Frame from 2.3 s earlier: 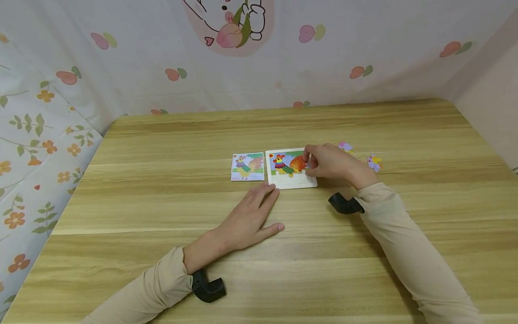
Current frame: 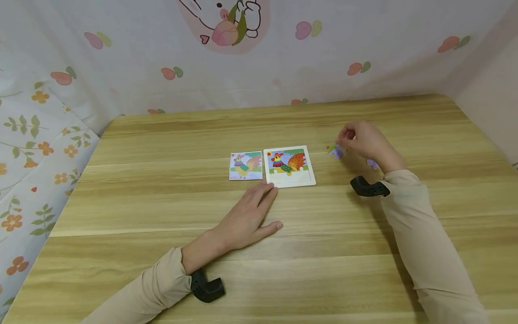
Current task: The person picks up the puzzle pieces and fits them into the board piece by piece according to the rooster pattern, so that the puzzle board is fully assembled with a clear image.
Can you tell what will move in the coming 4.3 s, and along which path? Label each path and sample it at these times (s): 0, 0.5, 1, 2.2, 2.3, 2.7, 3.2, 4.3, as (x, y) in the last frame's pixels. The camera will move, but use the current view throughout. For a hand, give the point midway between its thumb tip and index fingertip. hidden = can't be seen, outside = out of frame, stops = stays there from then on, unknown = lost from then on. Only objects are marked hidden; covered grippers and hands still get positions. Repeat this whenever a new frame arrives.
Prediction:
purple jigsaw piece: (340, 146) (342, 144) (343, 146) (343, 144) (341, 145) (336, 142) (304, 153) (276, 177)
right hand: (343, 141) (348, 144) (352, 145) (348, 143) (348, 142) (343, 137) (310, 143) (275, 167)

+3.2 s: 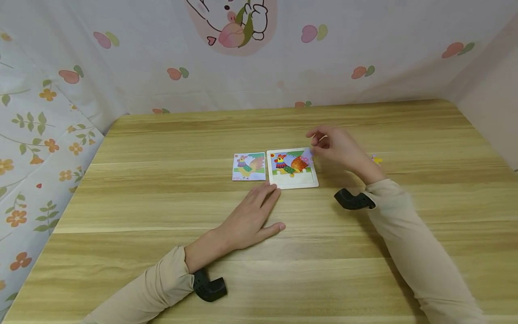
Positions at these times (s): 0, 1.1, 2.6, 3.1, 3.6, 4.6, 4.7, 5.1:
purple jigsaw piece: (308, 155) (280, 178) stops
right hand: (314, 144) (279, 168) (285, 169) stops

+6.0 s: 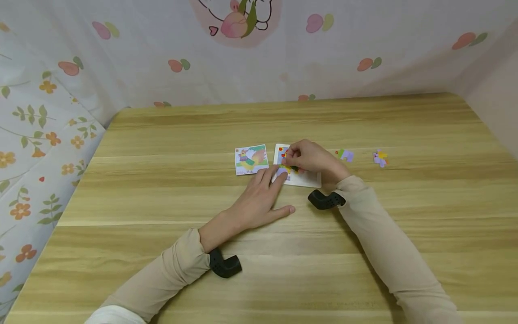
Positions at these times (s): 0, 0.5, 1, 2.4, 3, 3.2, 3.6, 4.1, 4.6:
yellow and purple jigsaw piece: (380, 158) (380, 158) (380, 158) (380, 158) (380, 158) (380, 158) (376, 157) (375, 154) (349, 153)
right hand: (290, 163) (295, 158) (296, 158) (313, 142) (383, 150) (386, 154) (383, 158) (382, 158) (355, 156)

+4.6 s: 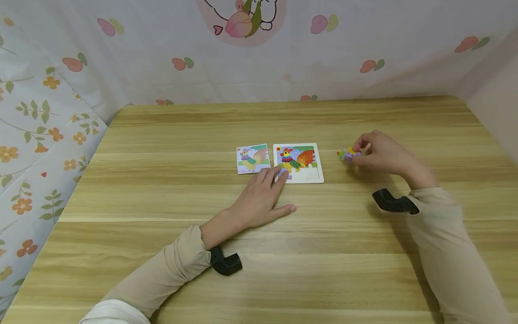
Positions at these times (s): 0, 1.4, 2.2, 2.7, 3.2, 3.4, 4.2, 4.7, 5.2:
yellow and purple jigsaw piece: (351, 154) (296, 174) stops
right hand: (356, 157) (304, 171) (305, 171) (305, 171) (305, 166) (305, 166) (341, 147) (353, 159) (353, 157)

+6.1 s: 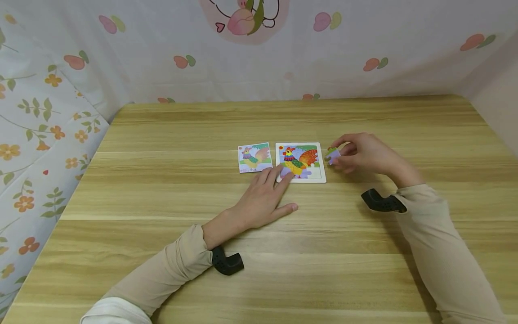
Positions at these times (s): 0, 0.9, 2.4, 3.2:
green and purple jigsaw piece: (333, 156) (315, 171) stops
right hand: (336, 157) (322, 173) (316, 170) (317, 169)

